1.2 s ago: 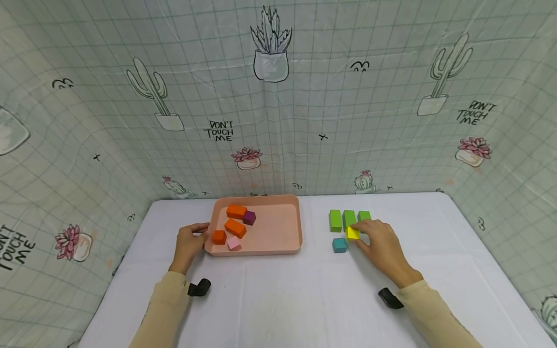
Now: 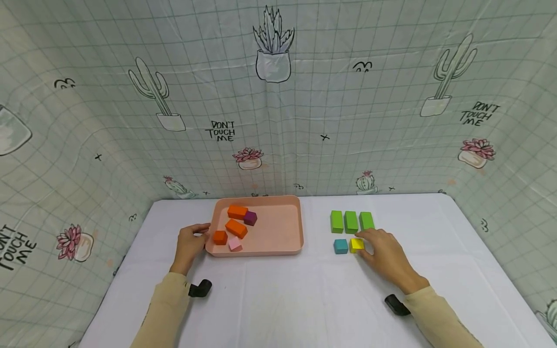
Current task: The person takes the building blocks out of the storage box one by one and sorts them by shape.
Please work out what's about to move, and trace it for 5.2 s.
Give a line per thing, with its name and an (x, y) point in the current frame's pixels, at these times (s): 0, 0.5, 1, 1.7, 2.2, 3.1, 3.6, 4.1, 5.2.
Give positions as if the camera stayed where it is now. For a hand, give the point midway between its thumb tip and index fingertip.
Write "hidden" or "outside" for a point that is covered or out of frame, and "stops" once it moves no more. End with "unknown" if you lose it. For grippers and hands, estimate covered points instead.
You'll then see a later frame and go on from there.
pink cube: (235, 244) (235, 244) (235, 244) (235, 244) (235, 244) (235, 244) (235, 245) (250, 244) (289, 231)
right hand: (358, 242) (346, 236) (322, 234) (273, 234) (251, 240) (234, 245) (237, 246) (251, 242) (292, 231)

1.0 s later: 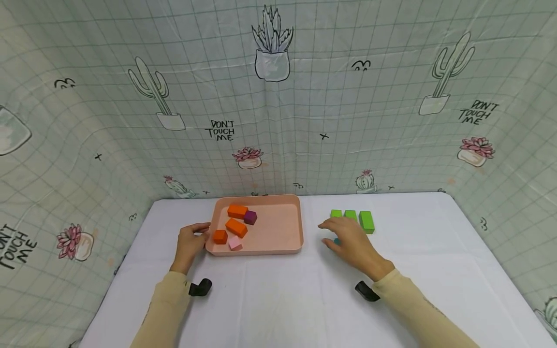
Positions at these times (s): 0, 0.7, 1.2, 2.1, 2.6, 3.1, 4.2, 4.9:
pink cube: (235, 243) (235, 243) (235, 243) (235, 243) (235, 245) (250, 243) (289, 230) (324, 228)
right hand: (322, 233) (273, 234) (251, 239) (234, 244) (237, 245) (251, 241) (291, 230) (326, 228)

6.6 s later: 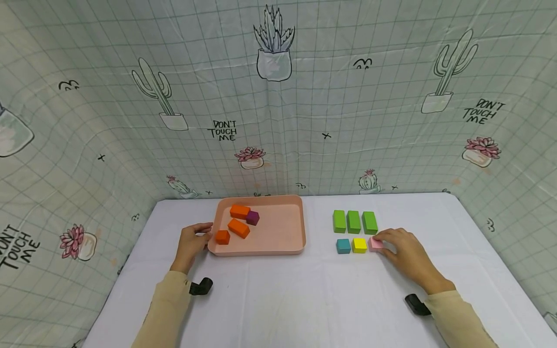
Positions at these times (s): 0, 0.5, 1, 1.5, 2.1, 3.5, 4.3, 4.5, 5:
right hand: (377, 243) (375, 237) (341, 232) (307, 226) (278, 219) (255, 215) (253, 220) stops

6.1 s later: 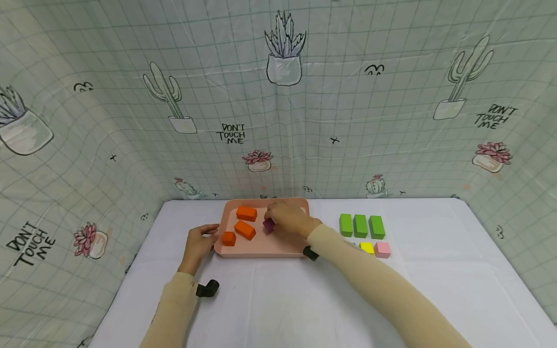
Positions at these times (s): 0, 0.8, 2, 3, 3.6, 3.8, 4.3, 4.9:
purple cube: (269, 225) (299, 223) (385, 223) (401, 250) stops
right hand: (271, 224) (303, 222) (389, 223) (404, 248) (403, 249) (401, 245) (374, 233) (332, 229)

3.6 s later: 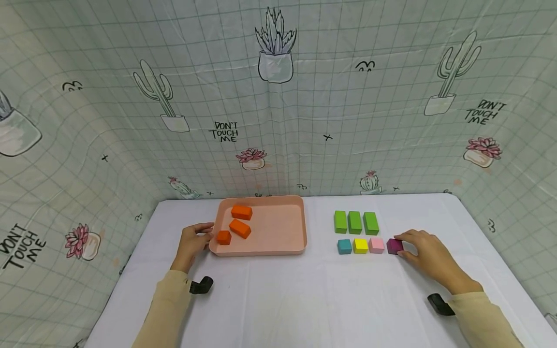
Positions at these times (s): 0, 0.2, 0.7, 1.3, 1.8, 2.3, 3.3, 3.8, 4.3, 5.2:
long orange block: (240, 229) (240, 229) (240, 229) (240, 229) (240, 229) (240, 229) (240, 229) (240, 229) (240, 230) (254, 231)
right hand: (396, 244) (394, 241) (368, 229) (326, 226) (297, 220) (268, 215) (244, 221) (241, 226) (242, 227) (255, 228)

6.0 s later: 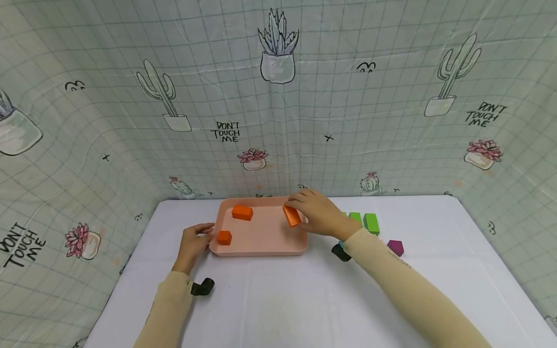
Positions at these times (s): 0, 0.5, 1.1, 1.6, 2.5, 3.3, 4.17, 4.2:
long orange block: (292, 216) (327, 213) (371, 212) (388, 220) (388, 223) hidden (388, 224) (388, 224)
right hand: (293, 215) (328, 212) (373, 212) (388, 218) (388, 223) (351, 208) (295, 211) (293, 211)

